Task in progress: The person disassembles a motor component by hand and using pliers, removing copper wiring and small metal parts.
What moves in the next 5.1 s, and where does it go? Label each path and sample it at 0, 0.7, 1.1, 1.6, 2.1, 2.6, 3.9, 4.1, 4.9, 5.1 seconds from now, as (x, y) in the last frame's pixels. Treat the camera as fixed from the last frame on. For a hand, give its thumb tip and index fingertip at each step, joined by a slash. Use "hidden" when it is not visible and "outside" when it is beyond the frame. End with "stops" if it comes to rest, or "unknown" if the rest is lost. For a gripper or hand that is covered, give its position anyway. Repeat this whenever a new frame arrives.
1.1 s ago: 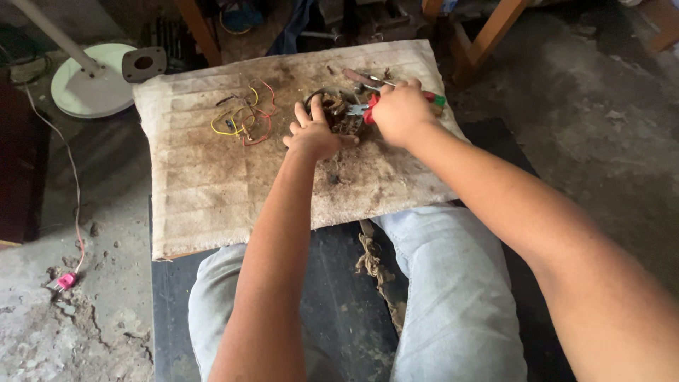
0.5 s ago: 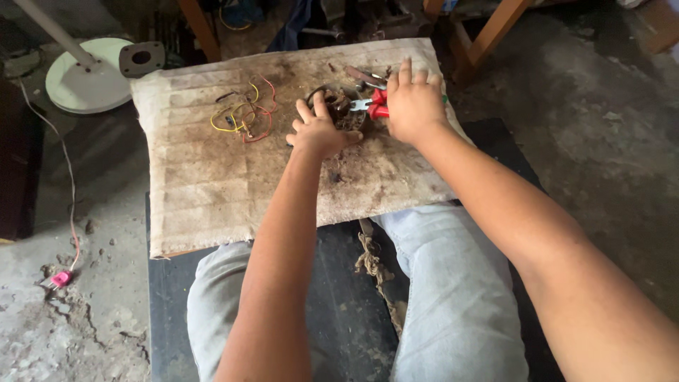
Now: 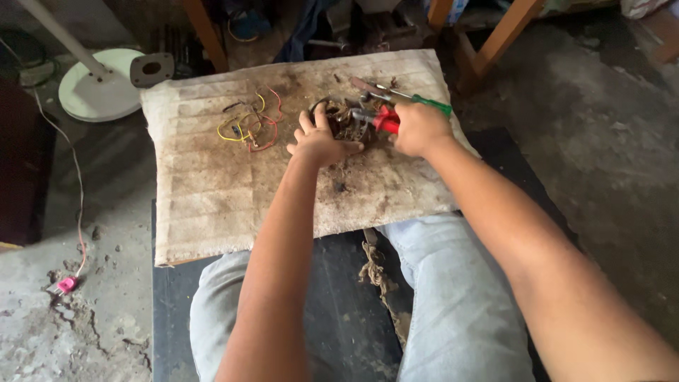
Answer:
red-handled cutting pliers: (386, 120) (391, 122) (390, 122) (390, 122) (390, 122) (391, 121) (398, 107) (396, 109) (395, 107) (390, 101)
left hand: (362, 149)/(317, 99) (359, 129)/(316, 100) (349, 109)/(322, 103) (323, 120)/(321, 92) (332, 124)/(342, 120) (340, 118)/(339, 117) (356, 141)/(310, 83) (354, 153)/(315, 90) (351, 157)/(317, 95) (351, 157)/(316, 96)
right hand: (396, 137)/(402, 120) (387, 149)/(403, 125) (386, 149)/(403, 118) (386, 148)/(403, 119) (386, 148)/(403, 118) (386, 148)/(404, 118) (393, 138)/(402, 106) (395, 138)/(401, 109) (402, 127)/(402, 100) (413, 119)/(404, 102)

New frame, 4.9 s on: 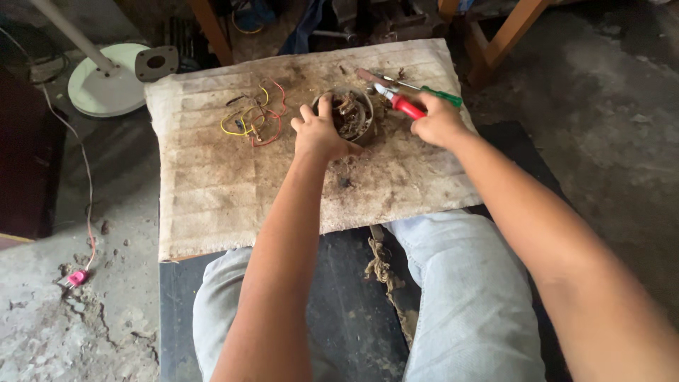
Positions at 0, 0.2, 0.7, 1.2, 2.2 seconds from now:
red-handled cutting pliers: (404, 104) (399, 99) (387, 98) (373, 104) (393, 123)
right hand: (411, 125)/(411, 97) (422, 117)/(414, 99) (409, 113)/(413, 107) (392, 125)/(394, 93) (410, 145)/(410, 137)

